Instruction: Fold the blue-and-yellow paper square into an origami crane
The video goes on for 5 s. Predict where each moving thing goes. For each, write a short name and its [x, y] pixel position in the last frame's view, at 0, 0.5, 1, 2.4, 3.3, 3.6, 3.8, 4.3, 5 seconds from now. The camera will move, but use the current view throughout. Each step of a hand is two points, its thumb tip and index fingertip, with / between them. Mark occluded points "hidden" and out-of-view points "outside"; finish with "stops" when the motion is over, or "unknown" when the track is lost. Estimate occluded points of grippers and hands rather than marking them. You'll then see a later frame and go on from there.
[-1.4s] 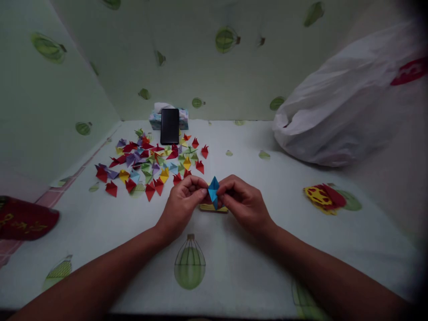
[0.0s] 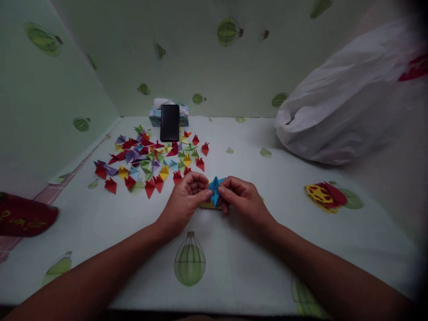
left hand: [216, 191]/[206, 182] [218, 191]/[212, 192] [214, 190]/[208, 189] [219, 193]/[213, 199] [221, 196]/[211, 201] [219, 188]/[216, 201] [219, 189]/[216, 200] [223, 198]/[216, 203] [219, 188]/[212, 195]
right hand: [216, 187]/[222, 196] [218, 185]/[222, 194] [217, 188]/[219, 187] [217, 187]/[222, 195] [221, 178]/[223, 197] [217, 184]/[222, 196] [216, 187]/[221, 198] [218, 186]/[223, 199] [219, 182]/[224, 193]

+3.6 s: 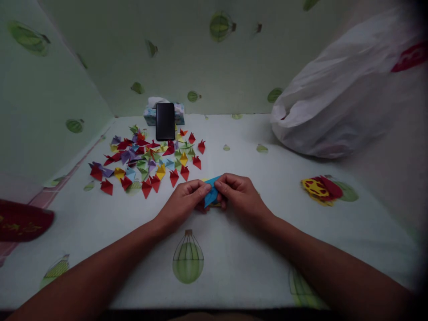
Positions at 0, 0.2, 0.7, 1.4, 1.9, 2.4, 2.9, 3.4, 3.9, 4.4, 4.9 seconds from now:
left hand: [215, 186]/[213, 198] [215, 186]/[212, 197] [219, 195]/[212, 200] [214, 185]/[208, 193] [215, 189]/[205, 181] [212, 187]/[202, 179] [211, 188]/[204, 180] [211, 188]/[204, 180] [208, 185]/[202, 180] [207, 183]/[201, 182] [208, 184]/[201, 185]
right hand: [212, 181]/[218, 193] [212, 184]/[217, 195] [214, 184]/[219, 196] [215, 180]/[220, 190] [216, 177]/[222, 188] [214, 181]/[218, 190] [213, 183]/[217, 194] [213, 183]/[216, 194] [212, 183]/[215, 195] [212, 183]/[217, 196] [209, 189]/[214, 185]

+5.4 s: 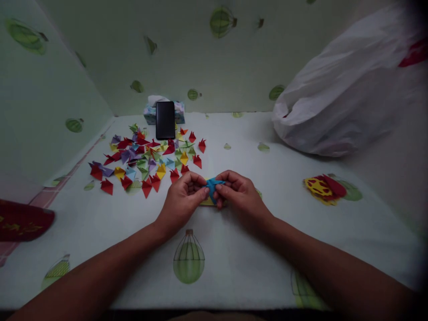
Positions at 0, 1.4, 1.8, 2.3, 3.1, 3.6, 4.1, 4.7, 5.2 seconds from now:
left hand: [215, 190]/[204, 185] [210, 190]/[208, 184] [208, 189]/[212, 187] [209, 188]/[208, 187] [208, 189]/[207, 189] [204, 179]/[204, 184] [214, 185]/[208, 190] [213, 183]/[209, 191] [217, 186]/[209, 192]

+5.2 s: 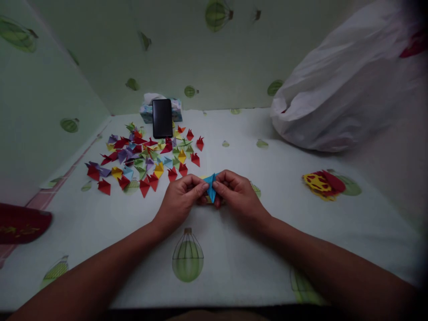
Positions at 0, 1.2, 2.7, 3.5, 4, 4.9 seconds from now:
left hand: [214, 184]/[207, 190] [211, 183]/[205, 192] [216, 188]/[211, 199] [208, 183]/[204, 185] [208, 182]/[201, 184] [211, 184]/[205, 186]

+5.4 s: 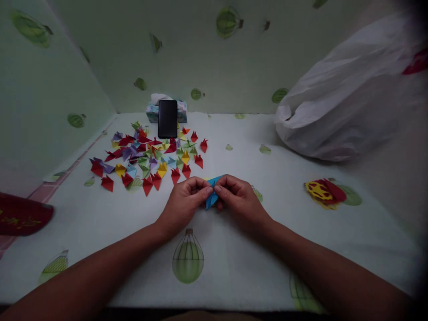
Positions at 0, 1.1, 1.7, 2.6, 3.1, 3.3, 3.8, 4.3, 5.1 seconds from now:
left hand: [218, 188]/[212, 192] [213, 184]/[207, 188] [214, 186]/[208, 188] [213, 186]/[204, 182] [212, 187]/[207, 181] [211, 186]/[204, 182] [217, 194]/[209, 183] stops

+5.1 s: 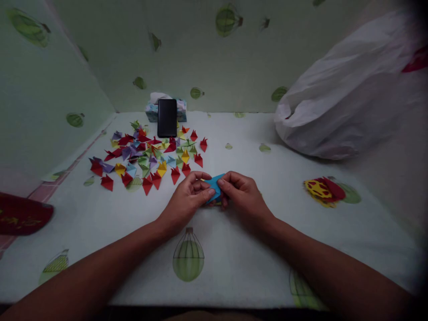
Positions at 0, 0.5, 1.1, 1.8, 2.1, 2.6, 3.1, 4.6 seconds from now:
left hand: [218, 189]/[211, 180] [217, 187]/[208, 180] [214, 182]/[208, 188] [212, 181]/[206, 188] [210, 182]/[205, 187] [211, 183]/[206, 189] [217, 187]/[211, 190] [220, 195]/[214, 200]
right hand: [215, 180]/[221, 191] [212, 184]/[219, 193] stops

